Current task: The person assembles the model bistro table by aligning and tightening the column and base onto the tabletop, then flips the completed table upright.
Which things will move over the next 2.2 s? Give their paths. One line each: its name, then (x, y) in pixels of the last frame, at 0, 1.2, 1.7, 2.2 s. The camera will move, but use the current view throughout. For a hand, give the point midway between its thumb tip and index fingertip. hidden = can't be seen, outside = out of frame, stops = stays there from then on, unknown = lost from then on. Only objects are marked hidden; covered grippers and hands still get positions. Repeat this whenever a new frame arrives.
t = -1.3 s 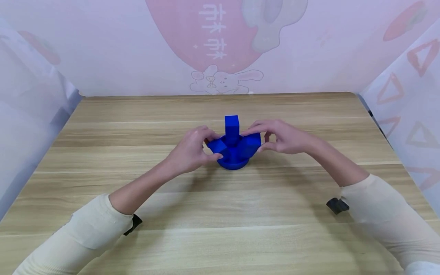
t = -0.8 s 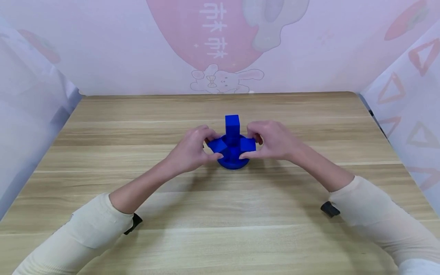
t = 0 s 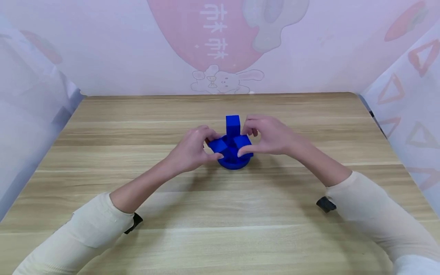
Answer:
right hand: (233, 147) (239, 142) (244, 142) (244, 148)

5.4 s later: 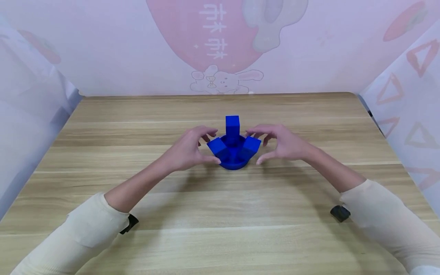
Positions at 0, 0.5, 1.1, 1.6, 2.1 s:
blue angled table leg: (250, 147) (250, 147) (250, 147) (250, 147) (250, 138)

